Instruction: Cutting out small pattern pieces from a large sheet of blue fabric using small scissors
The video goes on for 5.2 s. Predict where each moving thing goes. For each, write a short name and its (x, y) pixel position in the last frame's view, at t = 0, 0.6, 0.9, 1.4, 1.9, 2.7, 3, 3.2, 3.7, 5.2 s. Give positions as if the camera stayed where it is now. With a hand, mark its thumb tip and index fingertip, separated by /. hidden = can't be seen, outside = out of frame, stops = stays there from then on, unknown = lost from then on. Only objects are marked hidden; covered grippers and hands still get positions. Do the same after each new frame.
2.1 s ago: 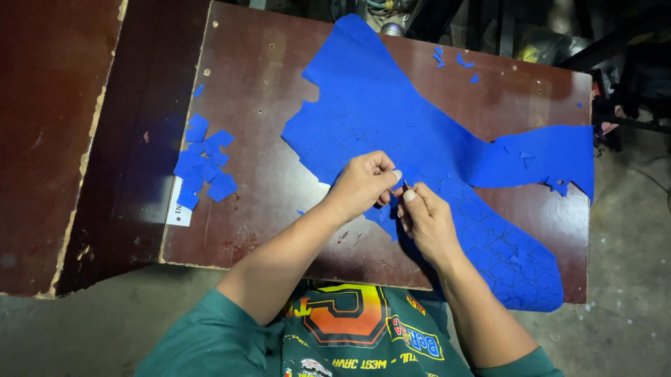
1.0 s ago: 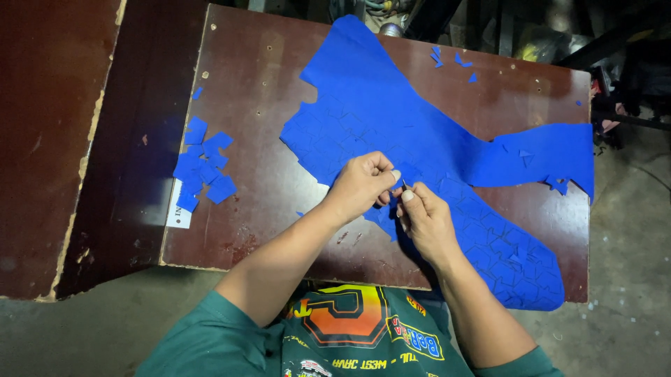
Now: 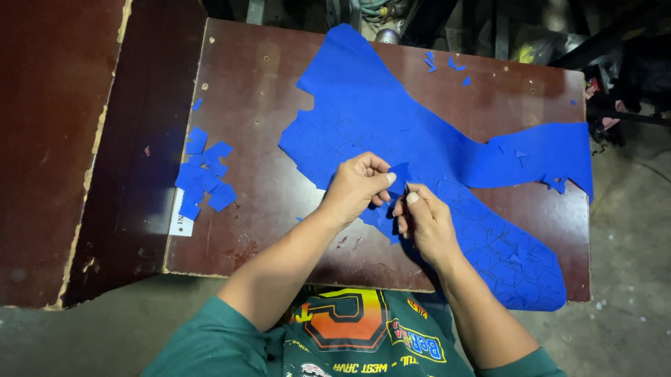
small dark thread scissors: (407, 194) (408, 192) (406, 192) (405, 191) (406, 191) (417, 198) (418, 202) (417, 201) (404, 189) (404, 188)
left hand: (391, 178)/(390, 173) (391, 176)/(391, 171) (391, 177)/(390, 174) (393, 180)/(392, 179) (392, 181)/(392, 180) (396, 186)/(397, 180) (386, 173)/(389, 166) (388, 172)/(389, 169) (394, 178)/(395, 174) (395, 187)/(397, 187)
right hand: (411, 195)/(394, 192) (412, 193)/(395, 190) (409, 196)/(394, 189) (408, 195)/(395, 195) (408, 194)/(395, 194) (401, 202)/(403, 195) (424, 191)/(409, 180) (421, 194)/(409, 186) (408, 192)/(395, 196) (407, 191)/(395, 195)

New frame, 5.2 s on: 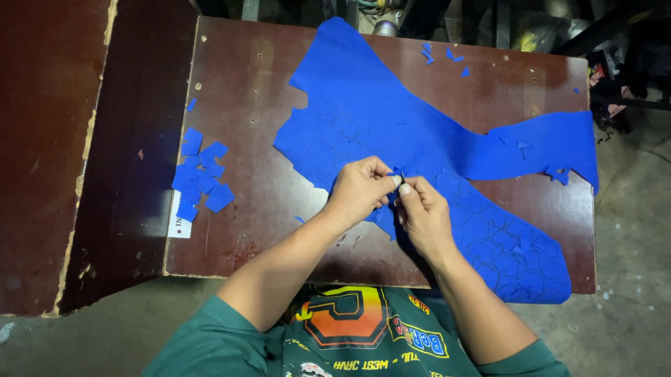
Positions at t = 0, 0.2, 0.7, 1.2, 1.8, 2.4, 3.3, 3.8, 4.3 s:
small dark thread scissors: (403, 183) (402, 184) (405, 183) (423, 179) (431, 187) (403, 186) stops
small blue fabric piece: (397, 176) (397, 176) (396, 176) (400, 184) (405, 187) (395, 177) stops
left hand: (393, 184)/(395, 183) (393, 185)/(396, 183) (391, 180)/(393, 180) (391, 185)/(394, 180) (396, 191)/(398, 185) (390, 174)/(390, 171) (390, 173)/(391, 175) (389, 168)/(391, 171) (390, 173)/(392, 177)
right hand: (405, 187)/(393, 191) (405, 186)/(394, 191) (410, 186)/(396, 189) (419, 184)/(415, 176) (409, 187)/(410, 187) (409, 188)/(395, 197) (405, 186)/(393, 205) (407, 189)/(395, 204) (406, 186)/(396, 199)

